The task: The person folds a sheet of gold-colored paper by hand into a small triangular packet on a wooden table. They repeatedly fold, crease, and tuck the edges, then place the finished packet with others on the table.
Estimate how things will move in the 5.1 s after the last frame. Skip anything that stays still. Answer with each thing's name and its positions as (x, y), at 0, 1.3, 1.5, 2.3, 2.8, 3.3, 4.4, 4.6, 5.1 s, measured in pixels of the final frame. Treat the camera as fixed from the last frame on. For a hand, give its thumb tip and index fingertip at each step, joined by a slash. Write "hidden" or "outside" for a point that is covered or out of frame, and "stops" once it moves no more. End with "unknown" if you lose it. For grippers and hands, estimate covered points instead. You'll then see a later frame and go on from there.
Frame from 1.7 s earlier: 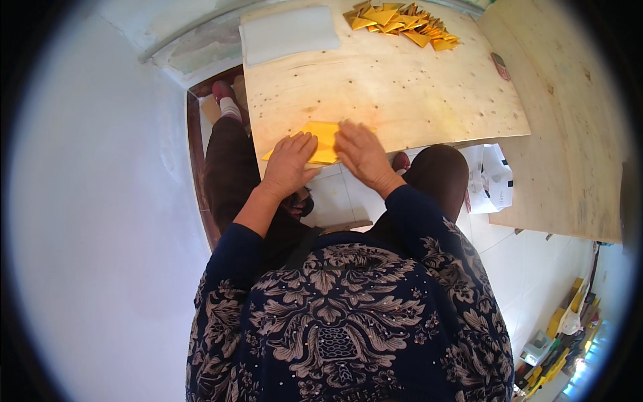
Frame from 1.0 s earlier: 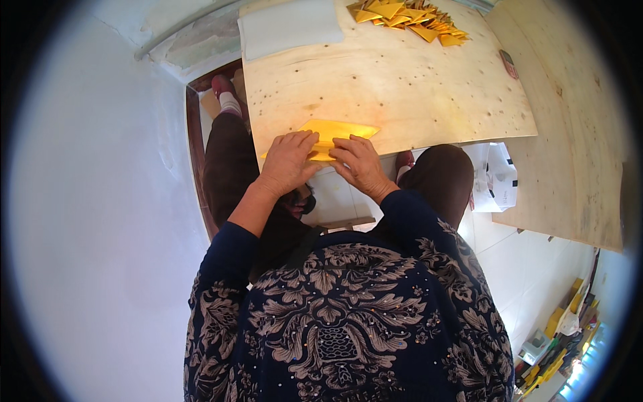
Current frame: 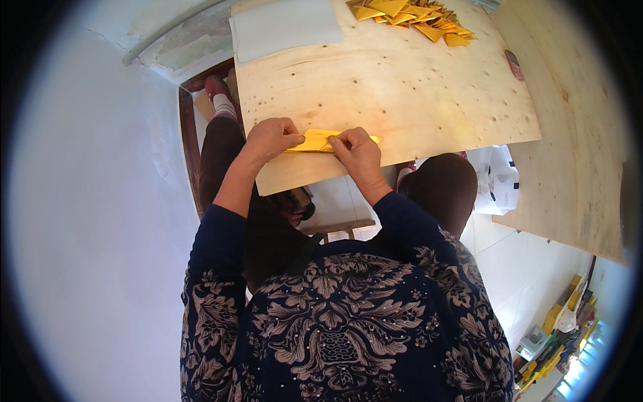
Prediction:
gold paper sheet: (316, 141) (322, 142) (323, 142) (321, 141) (331, 142) (323, 140) (332, 142) stops
left hand: (300, 141)/(292, 140) (302, 135)/(292, 135) (303, 135)/(294, 134) (301, 134)/(293, 132) (332, 169)/(325, 133) (329, 162)/(325, 131) (331, 163)/(318, 132) stops
right hand: (333, 141)/(339, 143) (341, 154)/(345, 147) (341, 153)/(343, 142) (342, 150)/(334, 133) (344, 156)/(339, 138) (312, 162)/(318, 129) (348, 171)/(352, 143) (354, 149)/(359, 139) (333, 130)/(350, 127)

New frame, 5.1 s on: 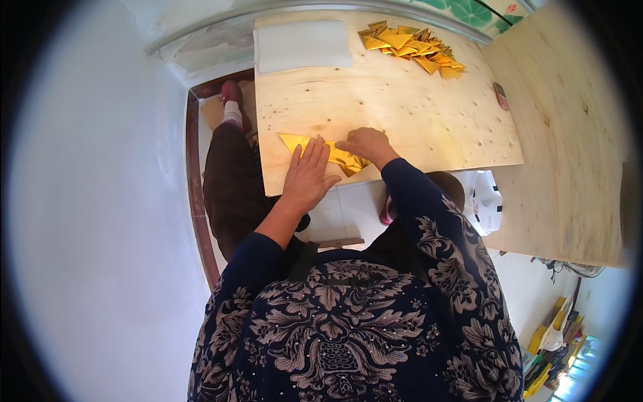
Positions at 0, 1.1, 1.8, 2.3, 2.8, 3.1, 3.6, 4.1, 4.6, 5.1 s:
gold paper sheet: (334, 154) (340, 165) (344, 160) (341, 161) (343, 177) (344, 178) (341, 141) (335, 136) (341, 133) (341, 135)
left hand: (337, 176)/(325, 145) (336, 165)/(331, 159) (331, 154)/(331, 149) (329, 153)/(329, 148) (331, 165)/(332, 159) (324, 153)/(330, 146) (310, 121)/(305, 121) (336, 129)/(334, 128) (343, 130)/(338, 130) (330, 161)/(330, 141)
right hand: (337, 146)/(352, 145) (345, 163)/(353, 160) (353, 158)/(358, 154) (353, 155)/(356, 153) (357, 163)/(358, 163) (351, 163)/(350, 163) (351, 143)/(349, 146) (347, 138)/(344, 142) (362, 150)/(352, 136) (353, 156)/(344, 147)

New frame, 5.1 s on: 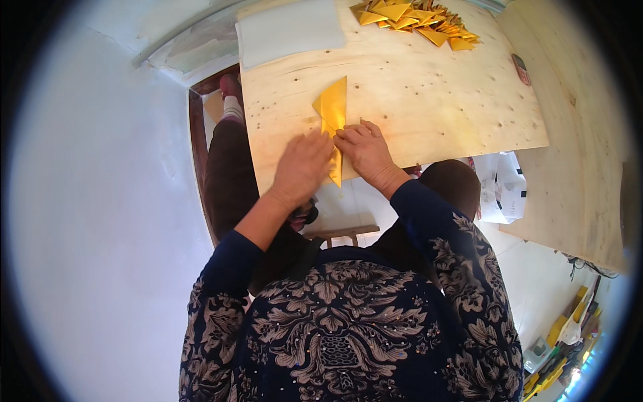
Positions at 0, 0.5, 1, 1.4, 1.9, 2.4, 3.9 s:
gold paper sheet: (333, 129) (324, 133) (326, 134) (321, 144) (325, 140) (324, 137) (329, 134)
left hand: (322, 158)/(321, 137) (328, 189)/(323, 148) (333, 197)/(330, 157) (310, 198)/(306, 164) (329, 195)/(328, 164) (324, 176)/(330, 159) (330, 164)/(334, 150)
right hand: (348, 150)/(338, 141) (342, 151)/(333, 142) (340, 154)/(333, 147) (339, 158)/(329, 152) (344, 147)/(330, 136) (346, 144)/(333, 136) (346, 163)/(342, 156)

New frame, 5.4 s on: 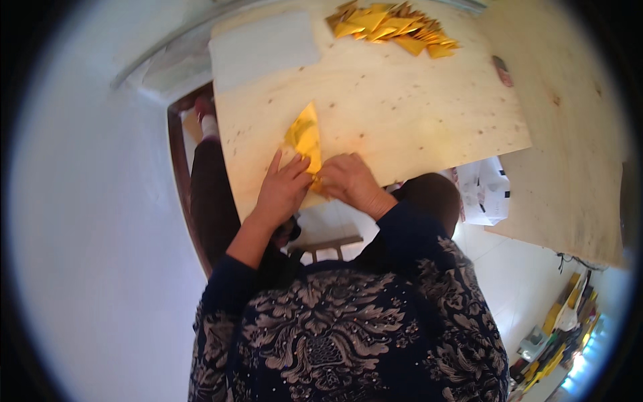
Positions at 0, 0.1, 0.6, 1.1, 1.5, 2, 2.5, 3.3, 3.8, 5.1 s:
left hand: (305, 185)/(309, 179) (305, 187)/(308, 181) (305, 190)/(307, 183) (298, 188)/(296, 174) (295, 194)/(295, 183) (300, 190)/(296, 182) (292, 183)/(289, 175) (320, 216)/(313, 186) (318, 212)/(310, 184) (316, 204)/(316, 179)
right hand: (326, 190)/(322, 177) (327, 191)/(322, 179) (327, 189)/(324, 183) (319, 188)/(315, 180) (320, 188)/(316, 181) (320, 186)/(315, 179) (311, 174)/(320, 168) (310, 173)/(313, 165) (310, 171)/(317, 167) (307, 155)/(316, 157)

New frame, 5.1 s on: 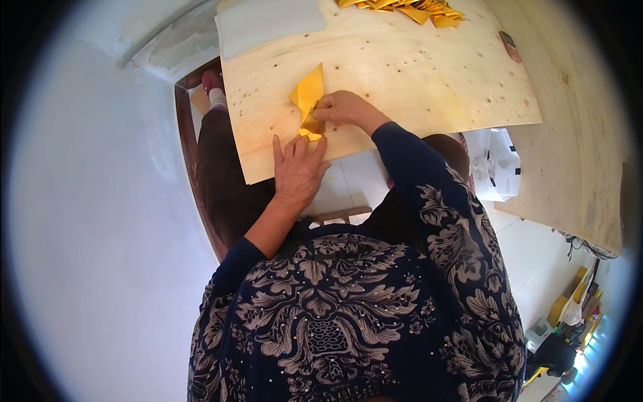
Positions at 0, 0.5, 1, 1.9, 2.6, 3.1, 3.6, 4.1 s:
gold paper sheet: (309, 106) (312, 108) (312, 109) (313, 103) (310, 112) (312, 106) (316, 121) (342, 131)
left hand: (325, 166)/(324, 139) (327, 168)/(324, 140) (327, 164)/(316, 136) (336, 165)/(323, 130) (325, 165)/(316, 134) (321, 165)/(320, 143) (314, 160)/(297, 143) (316, 170)/(306, 168)
right hand: (315, 116)/(324, 119) (319, 113)/(328, 113) (322, 112)/(331, 100) (321, 111)/(332, 100) (331, 145)/(339, 143) (310, 120)/(325, 108) (320, 136)/(327, 118) (343, 135)/(339, 117)

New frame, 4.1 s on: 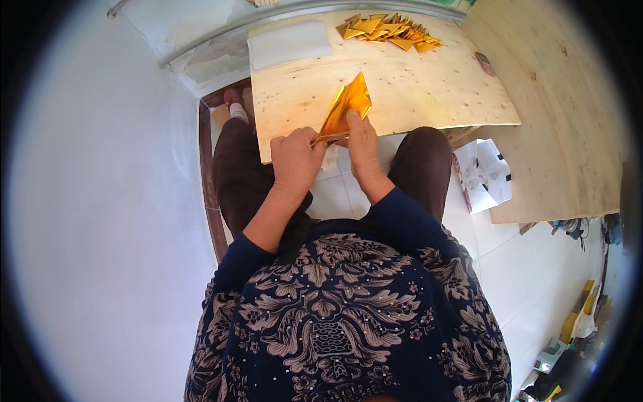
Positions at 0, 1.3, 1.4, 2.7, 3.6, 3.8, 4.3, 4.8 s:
gold paper sheet: (344, 112) (340, 120) (341, 120) (302, 136) (306, 134) (305, 134) (302, 127) (302, 126)
left hand: (322, 143)/(315, 142) (312, 150)/(315, 153) (311, 151)/(315, 153) (302, 173)/(294, 148) (300, 160)/(304, 141) (301, 157)/(304, 139) (302, 153)/(304, 143) (288, 127)/(286, 127)
right hand: (345, 111)/(342, 106) (343, 126)/(345, 132) (343, 127)/(344, 132) (309, 143)/(303, 128) (324, 138)/(311, 128) (323, 138)/(312, 129) (314, 152)/(306, 137) (320, 145)/(313, 128)

